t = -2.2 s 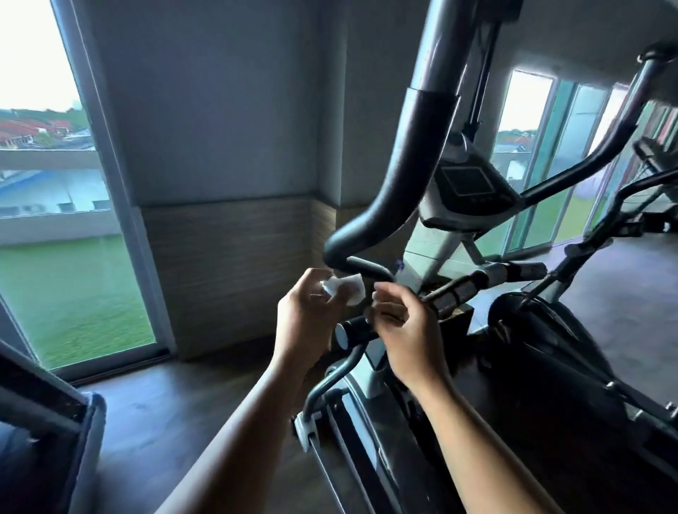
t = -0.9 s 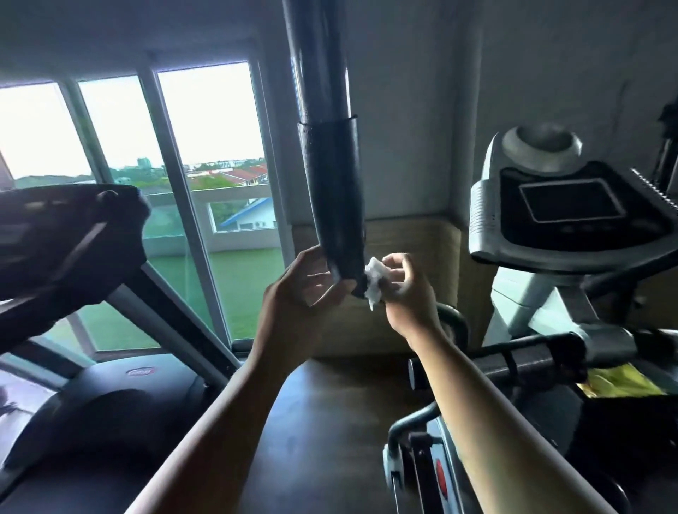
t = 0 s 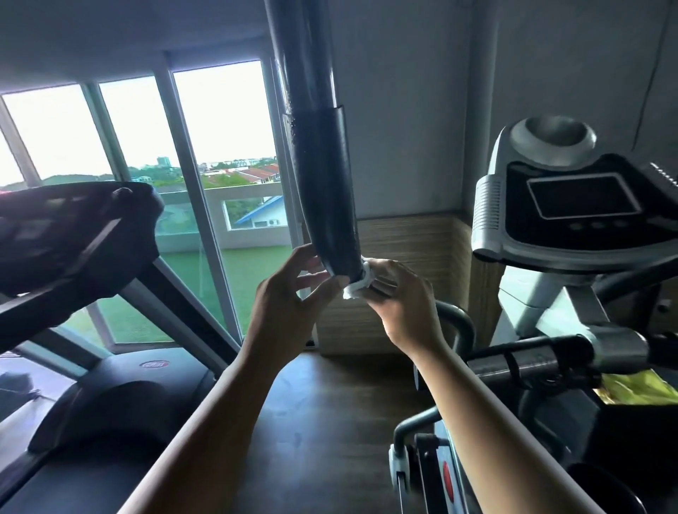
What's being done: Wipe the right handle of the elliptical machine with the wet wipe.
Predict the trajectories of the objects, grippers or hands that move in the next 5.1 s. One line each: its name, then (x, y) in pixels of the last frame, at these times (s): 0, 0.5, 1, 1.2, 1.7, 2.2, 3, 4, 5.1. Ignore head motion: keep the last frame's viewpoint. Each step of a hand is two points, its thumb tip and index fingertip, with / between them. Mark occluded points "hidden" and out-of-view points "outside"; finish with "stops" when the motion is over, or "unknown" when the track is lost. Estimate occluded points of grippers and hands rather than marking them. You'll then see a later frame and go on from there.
white wet wipe: (359, 282) (351, 285) (342, 264) (341, 219) (337, 195) (314, 129) (356, 148) (359, 214) (378, 285)
left hand: (345, 279)/(334, 253) (315, 259)/(333, 241) (309, 216)/(313, 194) (296, 191)/(307, 165) (306, 209)/(309, 170) (304, 212)/(307, 169) (334, 181)/(292, 124) (328, 191)/(302, 148) (334, 201)/(302, 152)
right hand: (349, 290)/(358, 265) (340, 296)/(360, 273) (328, 270)/(361, 246) (319, 224)/(355, 198) (315, 199)/(342, 183) (288, 123)/(323, 117) (333, 167)/(339, 143) (357, 221)/(351, 195) (371, 291)/(368, 273)

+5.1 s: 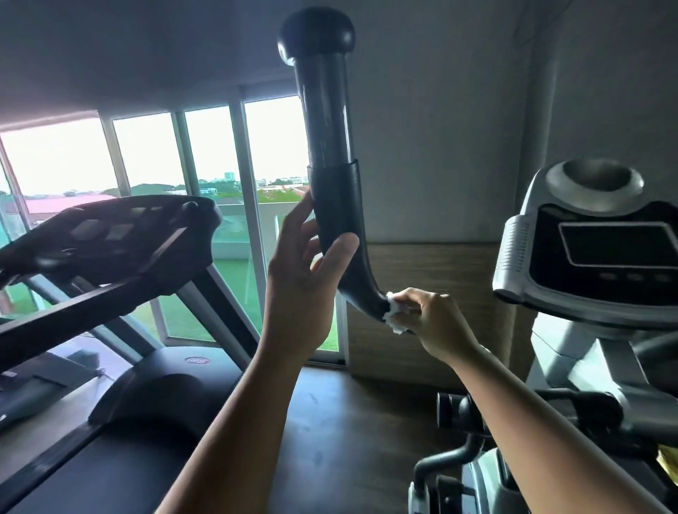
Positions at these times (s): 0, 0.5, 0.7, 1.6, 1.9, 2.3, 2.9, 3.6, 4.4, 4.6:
white wet wipe: (397, 313) (367, 293) (355, 239) (374, 274) (377, 307) (395, 319) (343, 333) (292, 284) (303, 191) (323, 268)
left hand: (348, 236)/(325, 193) (345, 235)/(321, 192) (324, 228)/(319, 190) (331, 247)/(319, 194) (332, 248)/(321, 198) (333, 248)/(322, 199) (330, 328)/(327, 293) (297, 283)/(282, 295) (314, 205)/(282, 174) (334, 277)/(309, 247)
right hand: (390, 318)/(388, 300) (366, 296)/(372, 274) (350, 246)/(366, 212) (368, 285)/(367, 263) (370, 311)/(375, 294) (386, 329)/(397, 307) (345, 347)/(346, 348) (345, 307)/(349, 293) (354, 259)/(357, 230) (348, 258)/(351, 225)

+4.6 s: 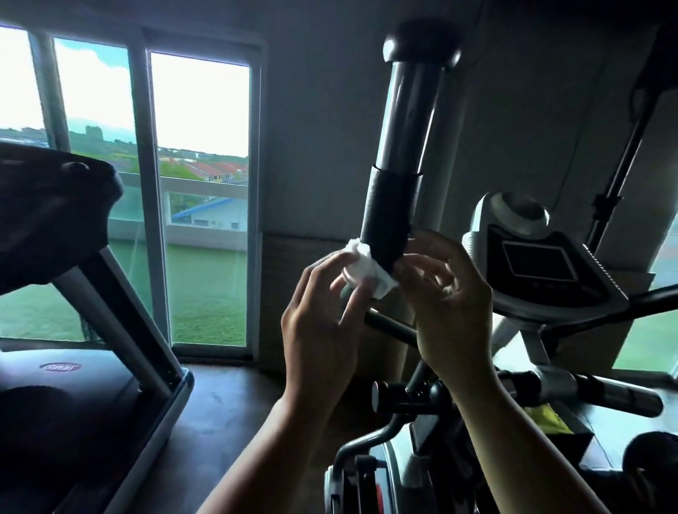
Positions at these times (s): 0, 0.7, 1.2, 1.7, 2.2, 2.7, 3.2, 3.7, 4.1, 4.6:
white wet wipe: (367, 270) (352, 301) (347, 314) (341, 310) (350, 268) (348, 264) (344, 255) (364, 218) (369, 196) (349, 271)
left hand: (371, 280)/(360, 249) (358, 310)/(342, 296) (355, 317)/(342, 312) (347, 314)/(336, 306) (347, 272)/(360, 248) (346, 267)/(354, 242) (341, 260)/(353, 243) (354, 218)/(377, 202) (359, 203)/(376, 187) (342, 279)/(359, 261)
right hand: (391, 263)/(410, 232) (384, 286)/(398, 270) (387, 285)/(398, 274) (393, 289)/(397, 277) (384, 277)/(393, 265) (382, 255)/(400, 221) (378, 259)/(399, 229) (366, 258)/(378, 224) (365, 261)/(369, 228) (339, 293)/(334, 258)

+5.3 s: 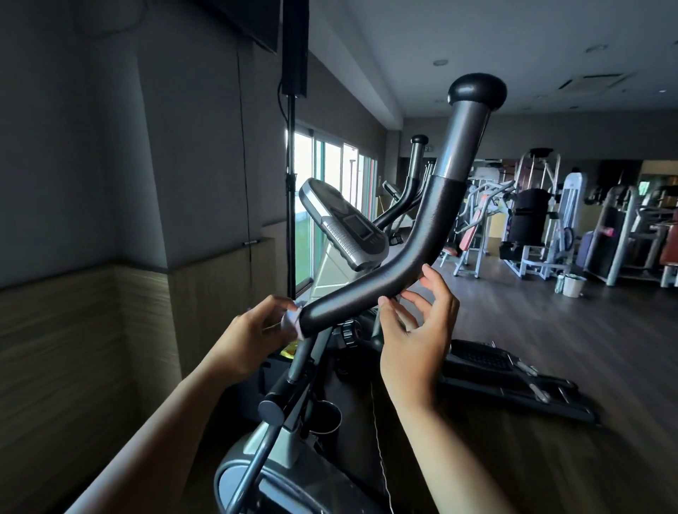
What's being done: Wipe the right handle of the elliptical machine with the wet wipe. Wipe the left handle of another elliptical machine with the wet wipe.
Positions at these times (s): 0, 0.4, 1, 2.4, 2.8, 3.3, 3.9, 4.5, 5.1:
white wet wipe: (292, 321) (292, 323) (359, 290) (326, 375) outside outside hidden hidden hidden
left hand: (300, 332)/(295, 311) (295, 338)/(297, 319) (367, 301)/(368, 276) (338, 377)/(329, 357) outside outside unknown
right hand: (382, 301)/(425, 267) (383, 300)/(425, 267) (395, 297)/(430, 267) (376, 369)/(370, 359) outside outside unknown

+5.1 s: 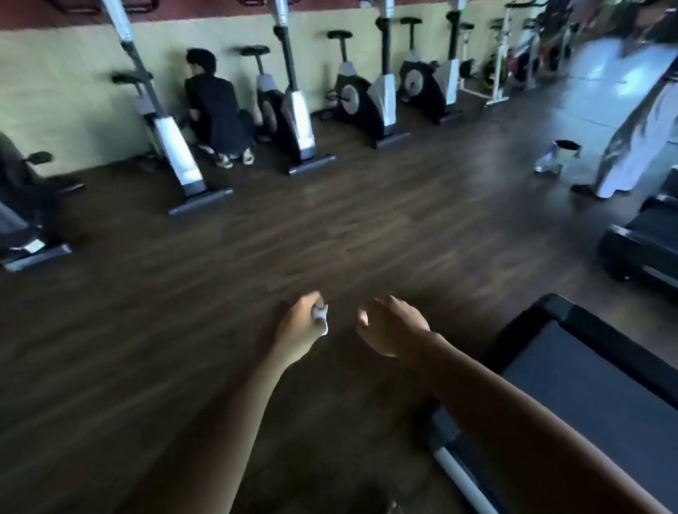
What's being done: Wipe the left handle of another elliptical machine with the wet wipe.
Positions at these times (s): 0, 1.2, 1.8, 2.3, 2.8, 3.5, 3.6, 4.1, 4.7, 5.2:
white wet wipe: (321, 317) outside outside hidden hidden hidden hidden hidden hidden hidden
left hand: (326, 313)/(318, 319) outside outside unknown
right hand: (363, 316)/(362, 317) outside outside unknown

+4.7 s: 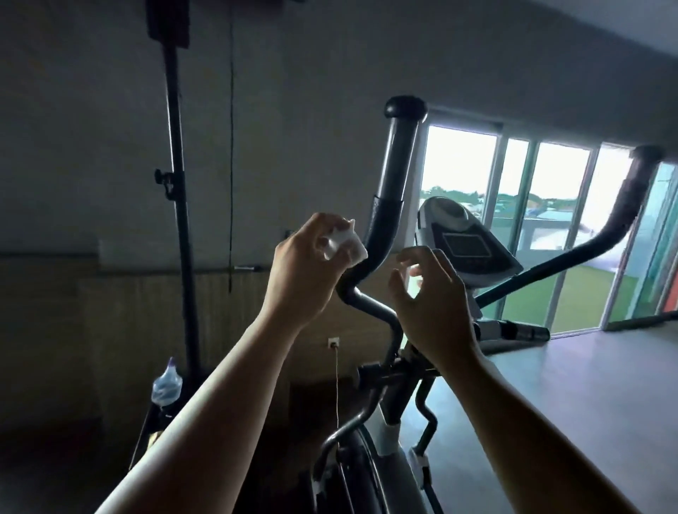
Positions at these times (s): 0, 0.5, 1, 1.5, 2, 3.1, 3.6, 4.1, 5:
white wet wipe: (346, 245) (370, 228) (377, 195) (363, 234) (356, 256) (355, 250) (349, 252) (339, 259) (341, 262)
left hand: (357, 246)/(350, 226) (370, 235)/(366, 221) (374, 207)/(372, 181) (362, 244)/(365, 223) (354, 268)/(357, 249) (349, 257)/(363, 240) (347, 256)/(354, 245) (335, 263)/(346, 254) (337, 268)/(346, 257)
right hand: (394, 272)/(398, 261) (385, 237)/(407, 208) (388, 241)/(404, 218) (387, 252)/(394, 226) (383, 251)/(391, 226) (360, 269)/(369, 242) (347, 271)/(369, 247) (350, 274)/(374, 251) (348, 279)/(368, 258)

